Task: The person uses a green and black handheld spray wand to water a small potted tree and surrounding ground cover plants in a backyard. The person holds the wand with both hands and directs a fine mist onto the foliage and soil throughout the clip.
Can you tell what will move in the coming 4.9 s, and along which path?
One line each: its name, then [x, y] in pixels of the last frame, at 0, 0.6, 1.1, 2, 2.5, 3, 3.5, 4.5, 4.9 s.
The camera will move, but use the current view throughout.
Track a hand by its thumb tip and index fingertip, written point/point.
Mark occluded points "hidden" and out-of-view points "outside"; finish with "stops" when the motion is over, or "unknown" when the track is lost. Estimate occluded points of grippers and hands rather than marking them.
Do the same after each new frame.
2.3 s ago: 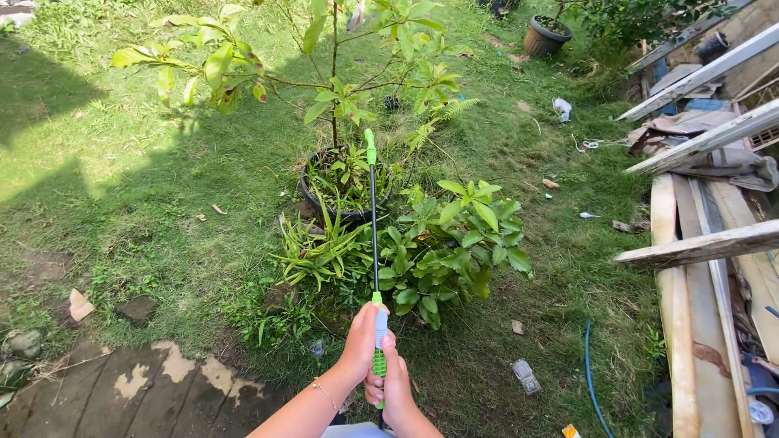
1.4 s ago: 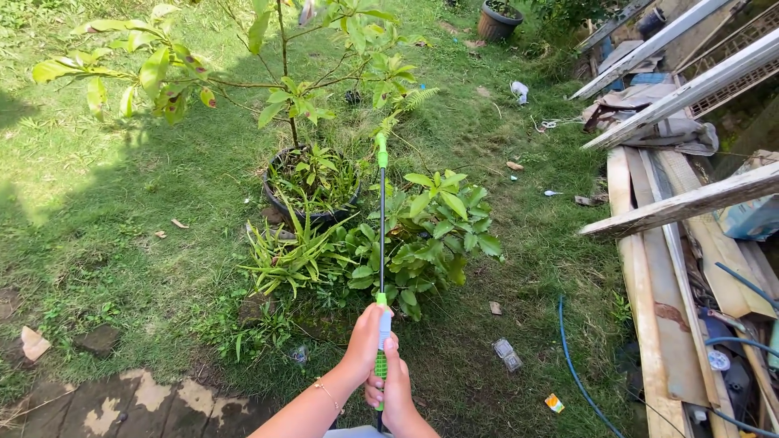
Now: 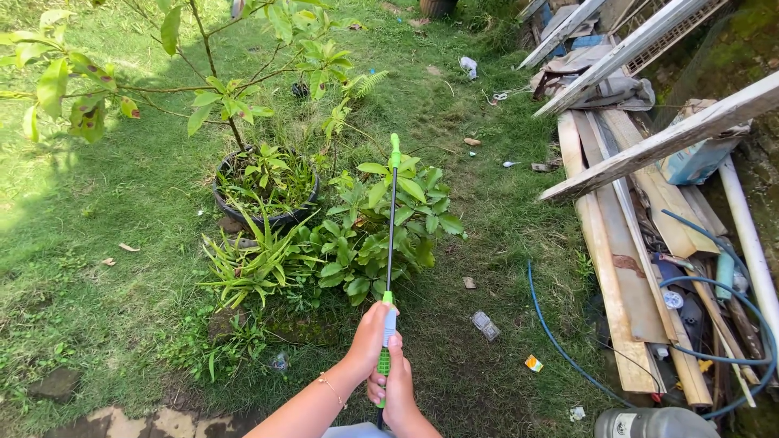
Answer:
green and black spray wand: [389, 273] [350, 269] [320, 273] [384, 272] [398, 274] [374, 273] [333, 277] [341, 272] [373, 273]
left hand: [384, 307]/[398, 315] [351, 306]/[367, 311] [329, 312]/[344, 313] [379, 306]/[393, 316] [391, 303]/[404, 321] [371, 303]/[384, 319] [335, 310]/[352, 320] [343, 306]/[359, 317] [368, 304]/[383, 320]
right hand: [396, 338]/[369, 349] [368, 335]/[353, 364] [346, 338]/[335, 367] [394, 337]/[368, 346] [403, 336]/[378, 352] [387, 333]/[362, 354] [356, 338]/[340, 371] [364, 334]/[347, 363] [386, 336]/[364, 357]

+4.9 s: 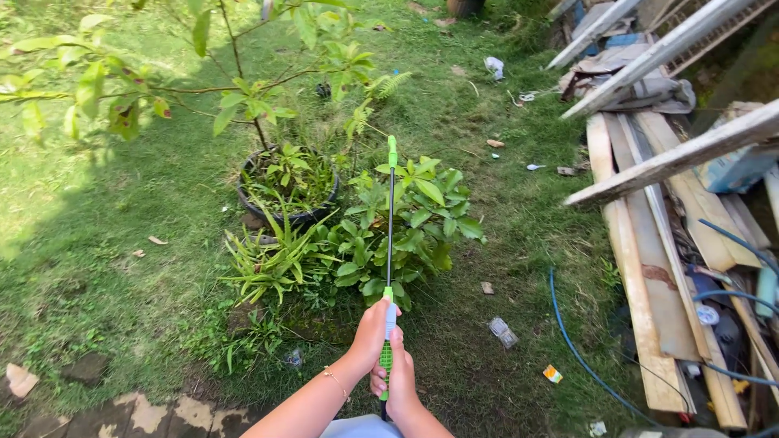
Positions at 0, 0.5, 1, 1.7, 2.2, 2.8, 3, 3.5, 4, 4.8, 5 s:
green and black spray wand: [389, 269] [418, 276] [413, 275] [356, 270] [336, 278] [384, 277] [399, 284] [422, 291] [403, 282] [333, 271] [318, 269]
left hand: [384, 300]/[398, 316] [408, 304]/[420, 322] [403, 303]/[416, 322] [355, 303]/[373, 315] [341, 310]/[359, 319] [379, 309]/[394, 325] [393, 313]/[406, 330] [413, 320]/[426, 339] [397, 314]/[411, 331] [337, 308]/[355, 318] [323, 307]/[342, 315]
right hand: [400, 332]/[377, 352] [420, 340]/[393, 347] [414, 339]/[392, 334] [372, 333]/[351, 350] [358, 339]/[347, 365] [394, 341]/[371, 358] [406, 347]/[381, 350] [424, 356]/[400, 350] [411, 348]/[383, 360] [355, 336]/[333, 356] [341, 333]/[323, 358]

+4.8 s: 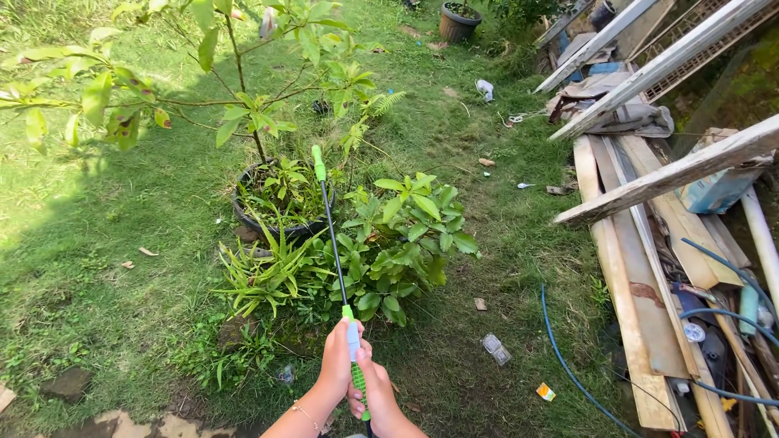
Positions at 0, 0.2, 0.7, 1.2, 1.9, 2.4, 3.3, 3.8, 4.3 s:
green and black spray wand: [341, 283] [326, 281] [324, 276] [363, 285] [400, 292] [400, 280] [330, 277] [367, 274] [413, 283]
left hand: [344, 321]/[362, 330] [331, 320]/[349, 328] [326, 312]/[345, 312] [356, 315]/[373, 329] [390, 322]/[404, 340] [393, 313]/[404, 333] [335, 315]/[353, 325] [368, 308]/[381, 324] [408, 315]/[418, 334]
right hand: [364, 348]/[341, 369] [350, 346]/[331, 371] [343, 340]/[322, 362] [367, 350]/[341, 366] [399, 357]/[370, 364] [404, 348]/[376, 358] [357, 344]/[340, 364] [384, 339]/[367, 366] [418, 350]/[395, 370]

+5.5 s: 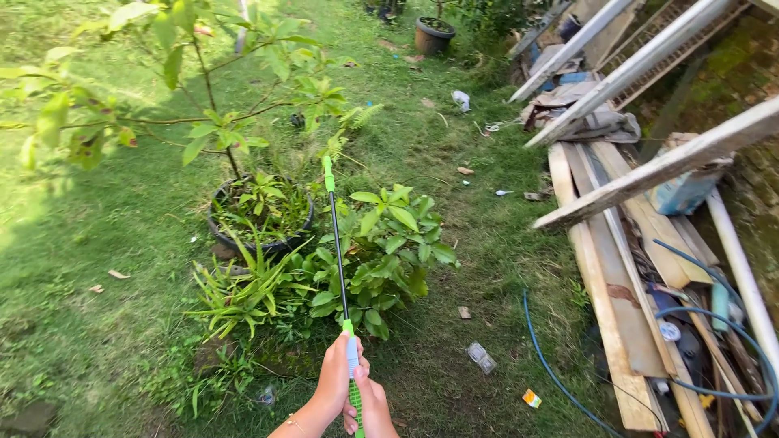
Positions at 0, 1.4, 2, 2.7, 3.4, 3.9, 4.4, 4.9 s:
green and black spray wand: [343, 297] [357, 298] [411, 305] [380, 305] [315, 308] [323, 309] [364, 308] [394, 313]
left hand: [344, 334]/[361, 349] [357, 334]/[371, 350] [403, 337]/[414, 358] [375, 336]/[388, 355] [318, 346]/[339, 357] [327, 347]/[345, 360] [363, 347]/[376, 364] [389, 352]/[402, 372]
right hand: [364, 366]/[341, 389] [374, 367]/[352, 391] [414, 374]/[384, 383] [387, 373]/[362, 391] [339, 380]/[326, 403] [345, 382]/[329, 404] [379, 384]/[356, 403] [399, 391]/[373, 406]

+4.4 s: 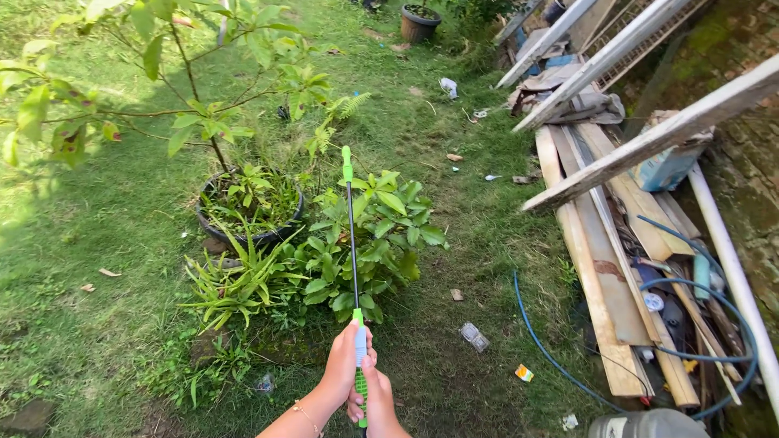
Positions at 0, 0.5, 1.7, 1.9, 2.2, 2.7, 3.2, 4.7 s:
green and black spray wand: [355, 287] [384, 290] [318, 292] [303, 294] [281, 296] [301, 293] [350, 288] [338, 287]
left hand: [354, 323]/[368, 340] [380, 328]/[393, 345] [325, 334]/[342, 343] [311, 335]/[330, 344] [294, 337]/[313, 344] [309, 334]/[327, 344] [351, 328]/[365, 341] [341, 326]/[357, 342]
right hand: [371, 358]/[349, 377] [390, 363]/[365, 378] [347, 364]/[331, 389] [333, 365]/[317, 388] [316, 366]/[306, 394] [330, 363]/[312, 388] [366, 359]/[342, 378] [358, 358]/[344, 382]

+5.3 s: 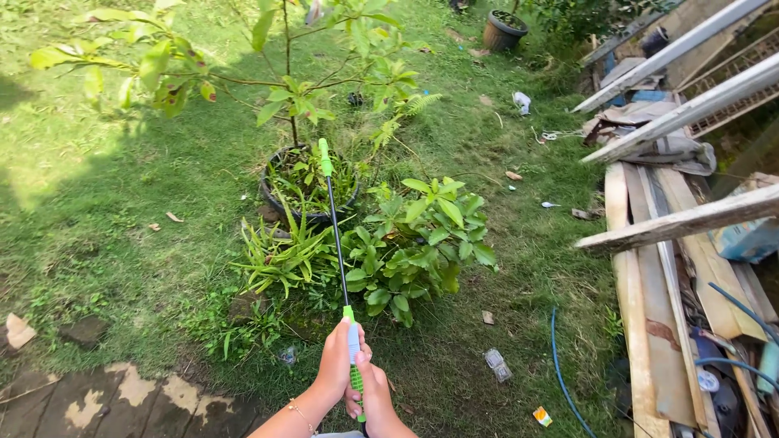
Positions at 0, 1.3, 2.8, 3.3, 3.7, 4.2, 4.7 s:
green and black spray wand: [343, 281] [390, 284] [385, 285] [342, 281] [362, 279] [404, 284] [431, 295]
left hand: [346, 320]/[362, 335] [382, 321]/[393, 339] [380, 323]/[393, 342] [343, 321]/[361, 335] [360, 318]/[375, 333] [399, 321]/[410, 340] [423, 330]/[431, 350]
right hand: [365, 352]/[340, 368] [393, 355]/[370, 374] [387, 361]/[365, 373] [355, 357]/[342, 374] [373, 354]/[356, 374] [406, 358]/[383, 372] [425, 368]/[400, 379]

